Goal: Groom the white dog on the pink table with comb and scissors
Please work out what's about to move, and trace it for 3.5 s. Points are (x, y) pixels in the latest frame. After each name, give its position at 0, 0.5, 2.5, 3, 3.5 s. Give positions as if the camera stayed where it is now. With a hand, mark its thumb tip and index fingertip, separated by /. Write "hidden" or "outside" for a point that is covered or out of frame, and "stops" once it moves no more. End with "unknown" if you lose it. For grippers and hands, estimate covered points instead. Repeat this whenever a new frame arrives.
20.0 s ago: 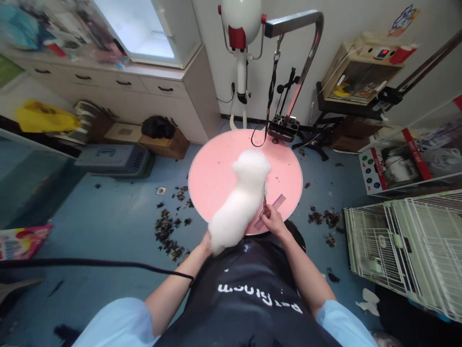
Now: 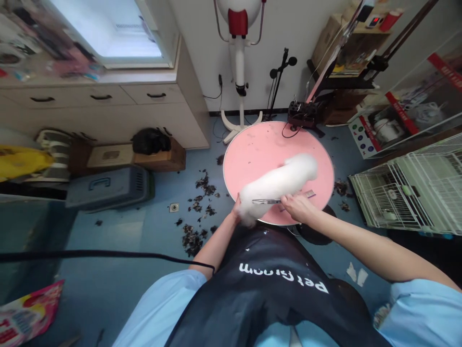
metal grooming scissors: (273, 201) (271, 208) (270, 216) (270, 216) (271, 222)
left hand: (240, 193)/(254, 192) (244, 191)/(259, 191) (248, 190)/(260, 193) (250, 189)/(259, 194) (242, 194)/(246, 200)
right hand: (290, 205)/(286, 205) (286, 217)/(284, 213) (273, 231)/(273, 225) (272, 232)/(273, 225) (269, 235)/(273, 228)

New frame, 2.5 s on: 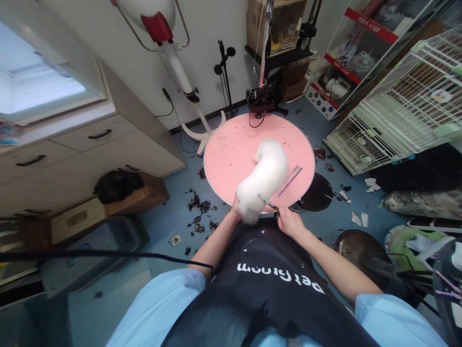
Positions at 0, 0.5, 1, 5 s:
metal grooming scissors: (270, 204) (270, 205) (273, 209) (252, 207)
fluffy white dog: (262, 180) (263, 179) (262, 179) (247, 176)
left hand: (241, 190)/(253, 188) (242, 189)/(252, 189) (236, 196)/(243, 201) (220, 197)/(243, 200)
right hand: (279, 217)/(277, 212) (278, 218)/(276, 212) (276, 222)/(277, 214) (252, 204)/(253, 204)

